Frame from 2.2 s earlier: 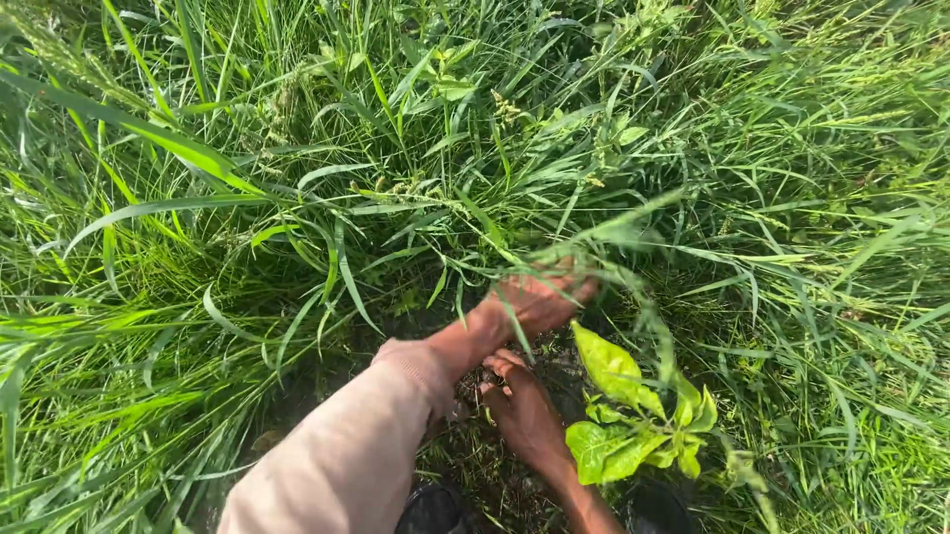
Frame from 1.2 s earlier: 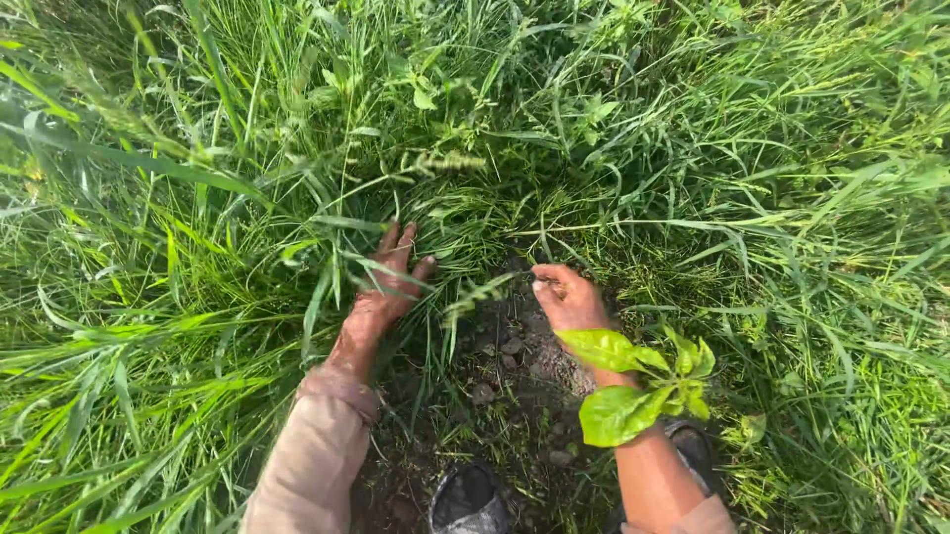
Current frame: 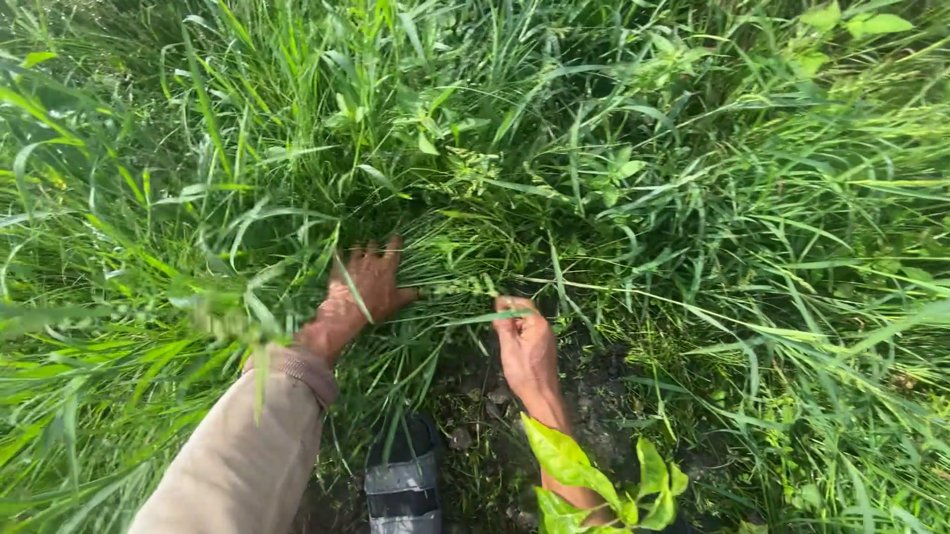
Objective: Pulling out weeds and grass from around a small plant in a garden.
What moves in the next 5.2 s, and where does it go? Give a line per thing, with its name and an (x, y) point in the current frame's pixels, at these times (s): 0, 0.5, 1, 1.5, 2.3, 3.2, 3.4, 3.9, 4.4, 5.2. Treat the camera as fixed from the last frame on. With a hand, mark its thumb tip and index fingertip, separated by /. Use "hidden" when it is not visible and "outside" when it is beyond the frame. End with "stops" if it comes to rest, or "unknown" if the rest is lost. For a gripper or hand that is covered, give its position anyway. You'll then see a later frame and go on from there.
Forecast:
left hand: (423, 295)/(394, 236) (416, 280)/(390, 248) (420, 288)/(409, 261) (400, 309)/(395, 270) (452, 213)/(460, 197) (348, 281)/(363, 252) (371, 271)/(375, 250) (429, 202)/(452, 182) (337, 276)/(329, 248) (387, 328)/(384, 278)
right hand: (498, 318)/(496, 305) (451, 256)/(466, 226) (443, 287)/(459, 261) (474, 284)/(453, 269) (474, 299)/(474, 268) (473, 302)/(472, 284) (482, 308)/(480, 286) (487, 331)/(487, 300) (463, 317)/(464, 291) (355, 347)/(345, 312)

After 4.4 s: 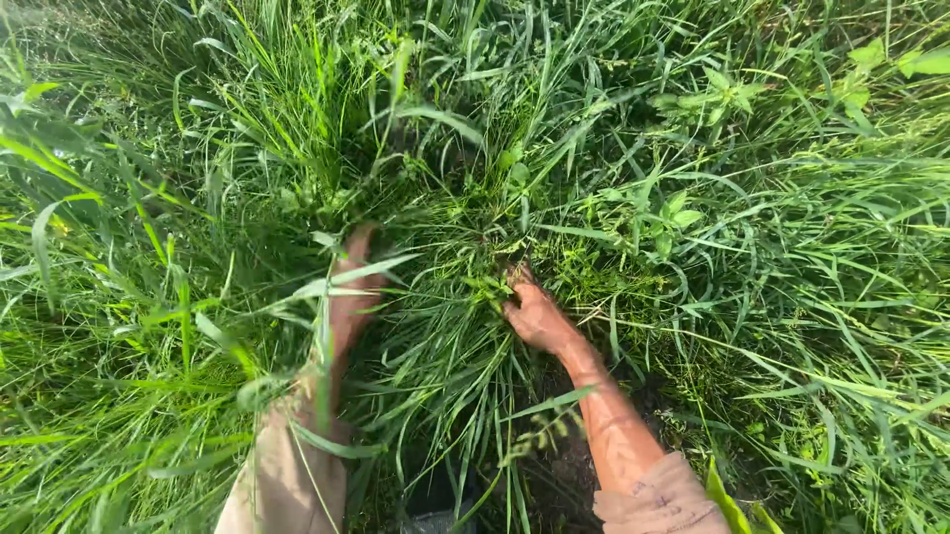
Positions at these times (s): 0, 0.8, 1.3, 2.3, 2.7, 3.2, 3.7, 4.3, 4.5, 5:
left hand: (381, 256)/(376, 228) (443, 309)/(441, 258) (372, 257)/(364, 223) (443, 385)/(494, 343) (531, 435)/(541, 399) (499, 384)/(530, 342) (451, 414)/(449, 352) (478, 434)/(468, 364) (527, 435)/(512, 384) (490, 417)/(481, 375)
right hand: (506, 303)/(507, 278) (398, 328)/(389, 292) (540, 227)/(528, 193) (707, 322)/(694, 276) (651, 388)/(646, 366) (596, 404)/(615, 407) (645, 390)/(647, 374) (592, 359)/(593, 339) (580, 378)/(566, 364) (535, 341)/(518, 322)

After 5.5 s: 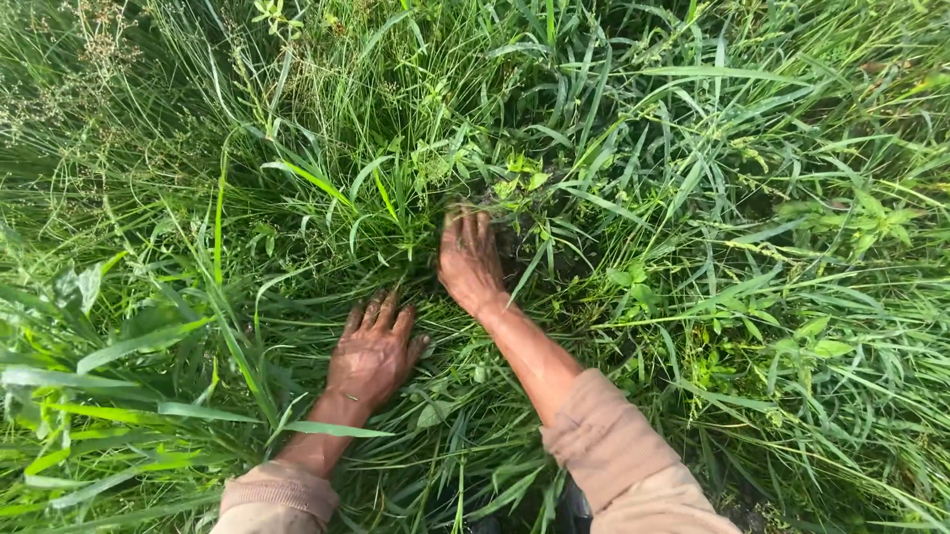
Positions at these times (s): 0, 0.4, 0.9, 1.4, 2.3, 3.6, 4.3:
left hand: (425, 335)/(407, 301) (430, 333)/(422, 299) (395, 330)/(379, 286) (451, 286)/(439, 262) (446, 326)/(440, 289) (478, 337)/(468, 290) (472, 340)/(463, 301)
right hand: (452, 246)/(453, 207) (429, 253)/(421, 219) (479, 301)/(479, 281) (452, 373)/(447, 356) (526, 206)/(525, 231) (522, 217)/(566, 181) (627, 245)/(629, 257)

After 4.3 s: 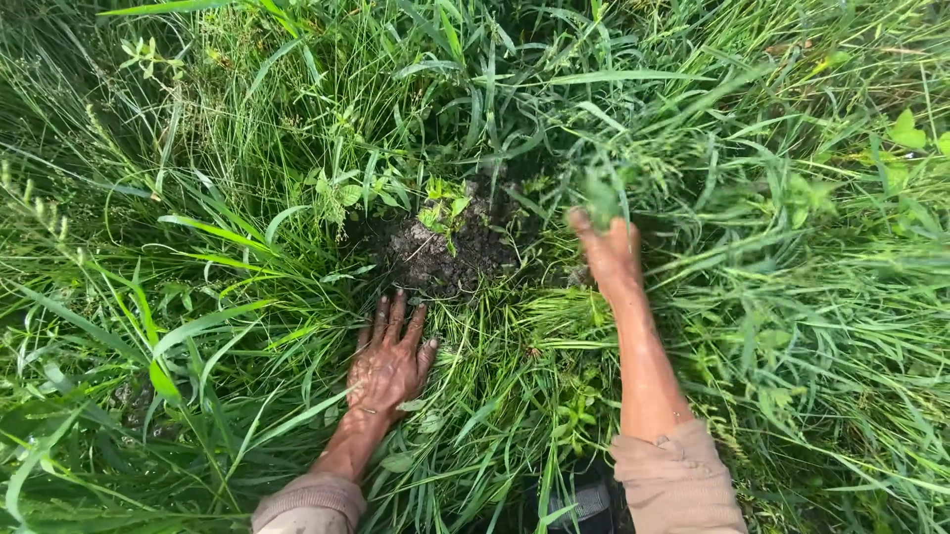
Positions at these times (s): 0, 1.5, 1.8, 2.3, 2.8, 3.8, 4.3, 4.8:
bunch of pulled grass and weeds: (482, 349) (482, 349) (482, 349) (482, 349) (482, 349) (433, 358) (430, 401) (426, 411)
left hand: (435, 340)/(422, 301) (430, 342)/(419, 307) (428, 344)/(416, 310) (426, 338)/(416, 304) (422, 341)/(410, 308) (365, 355)/(344, 326) (347, 360)/(342, 340) (280, 351)/(274, 338)
right hand: (577, 223)/(582, 235) (602, 182)/(601, 173) (645, 210)/(638, 178) (556, 214)/(556, 217) (558, 251)/(563, 229) (459, 337)/(446, 325) (440, 364)/(375, 342) (454, 398)/(428, 366)

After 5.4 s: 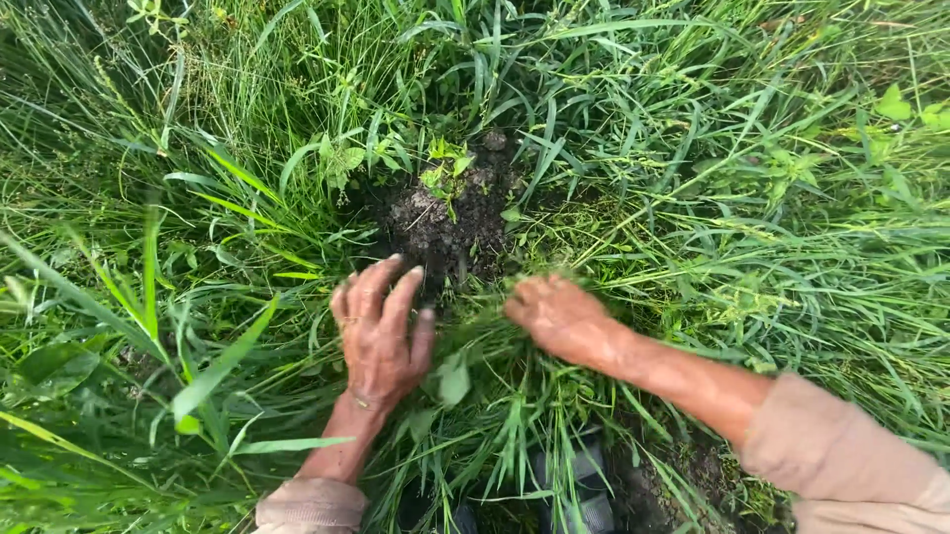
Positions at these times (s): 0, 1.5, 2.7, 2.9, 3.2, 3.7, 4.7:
bunch of pulled grass and weeds: (490, 338) (494, 316) stops
left hand: (418, 305)/(406, 267) (440, 339)/(421, 301) (438, 342)/(426, 303) (439, 335)/(424, 298) (439, 334)/(423, 300) (441, 332)/(427, 297) (447, 332)/(434, 296)
right hand: (530, 311)/(516, 303) (547, 210)/(575, 189) (590, 175)/(587, 159) (536, 214)/(541, 188) (528, 124)/(545, 103) (683, 129)/(666, 145) (754, 112)/(761, 81)

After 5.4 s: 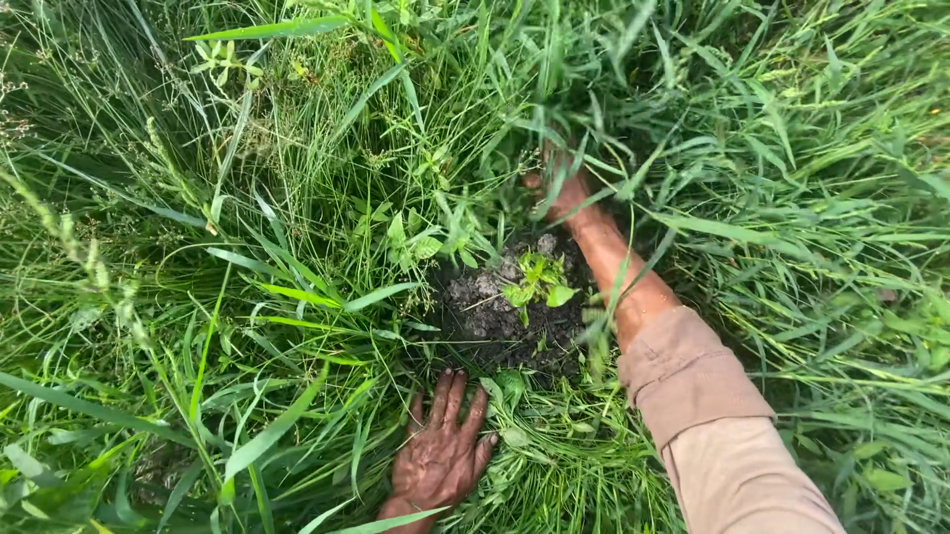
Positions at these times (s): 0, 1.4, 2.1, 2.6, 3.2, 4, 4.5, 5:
broad-leaved weed clump: (419, 237) (419, 237) (419, 237) (419, 237) (419, 237) (394, 274) (300, 257) (321, 280)
small yellow leaf: hidden hidden hidden hidden hidden (521, 245) (480, 227) (513, 217)
left hand: (493, 435)/(477, 385) (480, 428)/(467, 381) (487, 441)/(471, 393) (486, 438)/(471, 390) (486, 442)/(469, 395) (399, 271)/(387, 253) (380, 249)/(316, 244) (413, 266)/(403, 258)

